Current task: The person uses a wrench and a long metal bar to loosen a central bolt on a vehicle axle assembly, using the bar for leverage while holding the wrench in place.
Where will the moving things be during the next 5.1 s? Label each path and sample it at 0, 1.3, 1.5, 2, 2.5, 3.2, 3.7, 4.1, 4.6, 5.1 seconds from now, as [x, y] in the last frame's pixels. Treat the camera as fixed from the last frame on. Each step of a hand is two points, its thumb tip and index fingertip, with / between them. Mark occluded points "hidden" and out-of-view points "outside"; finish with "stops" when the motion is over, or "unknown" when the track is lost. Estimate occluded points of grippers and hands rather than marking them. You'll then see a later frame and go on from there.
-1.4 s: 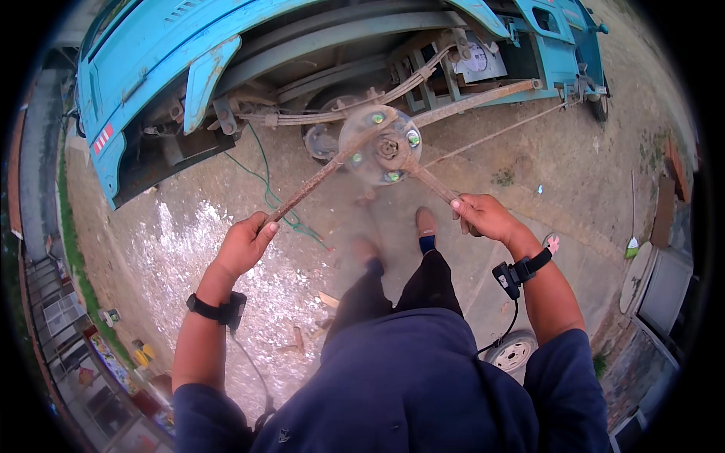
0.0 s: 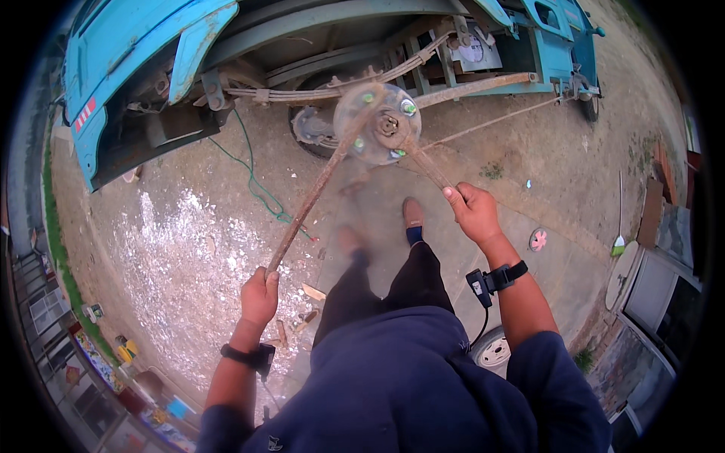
large rusty open-end wrench: [427, 165] [411, 182] [414, 181] [419, 181] [425, 178] [454, 167] [448, 141] [446, 139] [443, 145] [433, 164]
long rusty metal bar: [321, 181] [345, 195] [346, 194] [349, 195] [352, 195] [351, 195] [344, 193] [345, 195] [348, 196] [354, 193]
castellated axle nut: [387, 126] [393, 128] [397, 126] [394, 127] [400, 127] [394, 127] [394, 127] [395, 128] [400, 128] [404, 124]
left hand: [277, 272]/[270, 280] [318, 285]/[313, 292] [317, 285]/[312, 291] [318, 284]/[312, 288] [320, 284]/[315, 289] [319, 284]/[313, 290] [307, 283]/[302, 290] [311, 287]/[307, 291] [314, 285]/[308, 291] [317, 283]/[312, 289]
right hand: [446, 189]/[461, 206] [418, 224]/[424, 241] [419, 227]/[424, 243] [424, 222]/[430, 242] [429, 221]/[441, 232] [452, 198]/[471, 204] [474, 160]/[497, 153] [467, 159]/[488, 152] [463, 165]/[485, 168] [441, 193]/[457, 208]

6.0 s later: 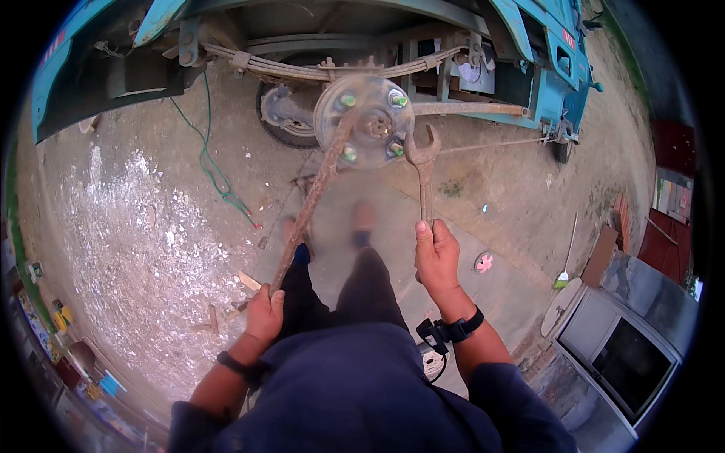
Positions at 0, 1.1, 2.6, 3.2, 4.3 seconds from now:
large rusty open-end wrench: [426, 190] [428, 140] [428, 155] [462, 189] [433, 137]
long rusty metal bar: [314, 195] [313, 195] [346, 188] [344, 182] [336, 189]
castellated axle nut: [378, 125] [377, 130] [412, 104] [393, 110] [385, 126]
left hand: [279, 290]/[274, 293] [283, 297]/[276, 302] [304, 288]/[303, 294] [314, 289]/[312, 292] [312, 301]/[311, 309]
right hand: [418, 223]/[428, 241] [453, 160]/[477, 153] [431, 194]/[442, 217] [458, 223]/[472, 239] [456, 155]/[485, 156]

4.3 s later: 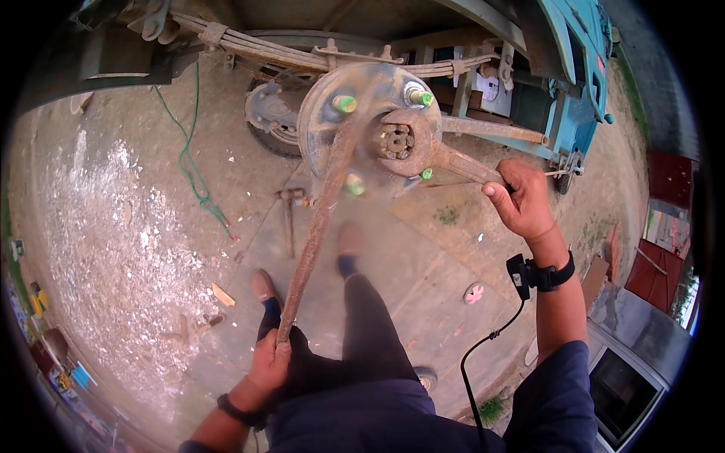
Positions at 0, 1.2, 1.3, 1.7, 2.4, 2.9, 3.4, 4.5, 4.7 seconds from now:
large rusty open-end wrench: [453, 161] [430, 199] [445, 211] [480, 176] [458, 166] [463, 163] [436, 187] [471, 166] [460, 163]
long rusty metal bar: [324, 211] [349, 207] [348, 201] [336, 209] [330, 213] [331, 204] [353, 209] [336, 219] [334, 213]
castellated axle nut: [397, 140] [420, 137] [401, 135] [401, 135] [400, 144] [409, 129] [428, 121] [406, 149] [403, 144]
left hand: [286, 343]/[285, 348] [296, 324]/[293, 325] [300, 325]/[297, 326] [292, 333]/[290, 336] [290, 338]/[288, 343] [282, 329]/[279, 333] [304, 324]/[301, 324] [300, 340]/[298, 344] [304, 341]/[303, 345]
right hand: [481, 186]/[512, 189] [420, 250]/[423, 274] [438, 266]/[443, 291] [500, 217]/[526, 232] [488, 194]/[522, 200] [480, 200]/[508, 218] [423, 243]/[423, 265] [499, 188]/[532, 189] [490, 192]/[524, 195]

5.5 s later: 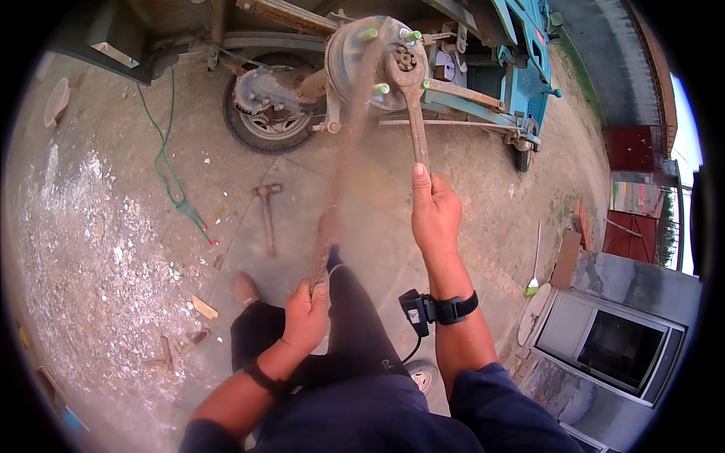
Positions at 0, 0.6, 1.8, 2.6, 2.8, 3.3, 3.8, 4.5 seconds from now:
large rusty open-end wrench: [417, 125] [447, 145] [412, 135] [454, 124] [438, 110] [433, 108] [414, 132] [449, 120]
long rusty metal bar: [347, 159] [338, 164] [354, 163] [334, 180] [327, 183] [332, 173] [358, 166] [341, 178]
castellated axle nut: [403, 60] [390, 76] [404, 67] [389, 85] [389, 85] [389, 81] [409, 70] [393, 94]
left hand: [324, 286]/[320, 292] [314, 296]/[310, 302] [328, 289]/[324, 293] [324, 302]/[321, 311] [326, 304]/[321, 314] [322, 300]/[319, 306] [330, 286]/[325, 291] [327, 309]/[323, 310]
right hand: [410, 168]/[418, 196] [464, 183]/[486, 201] [408, 186]/[416, 210] [478, 149]/[506, 156] [471, 132]/[497, 133] [459, 134]/[485, 144] [410, 180]/[420, 212] [476, 145]/[500, 153]

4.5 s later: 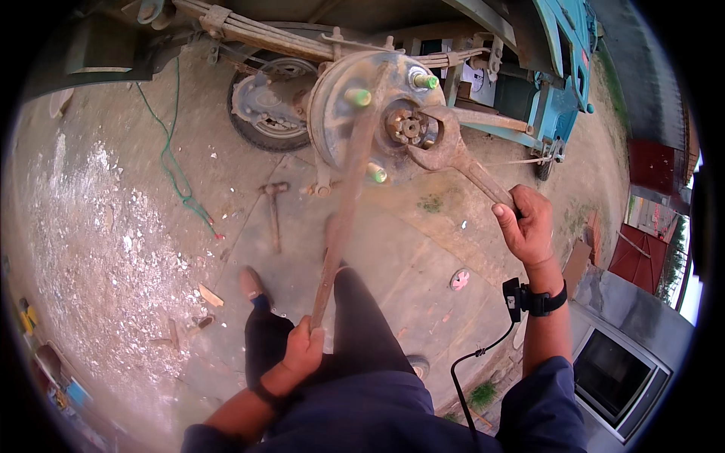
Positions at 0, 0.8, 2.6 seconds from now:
large rusty open-end wrench: [469, 168] [465, 147] [461, 148]
long rusty metal bar: [347, 198] [363, 189] [350, 193]
castellated axle nut: [408, 127] [424, 113] [410, 123]
right hand: [492, 206]/[518, 214] [487, 188]/[514, 199] [486, 180]/[513, 183]

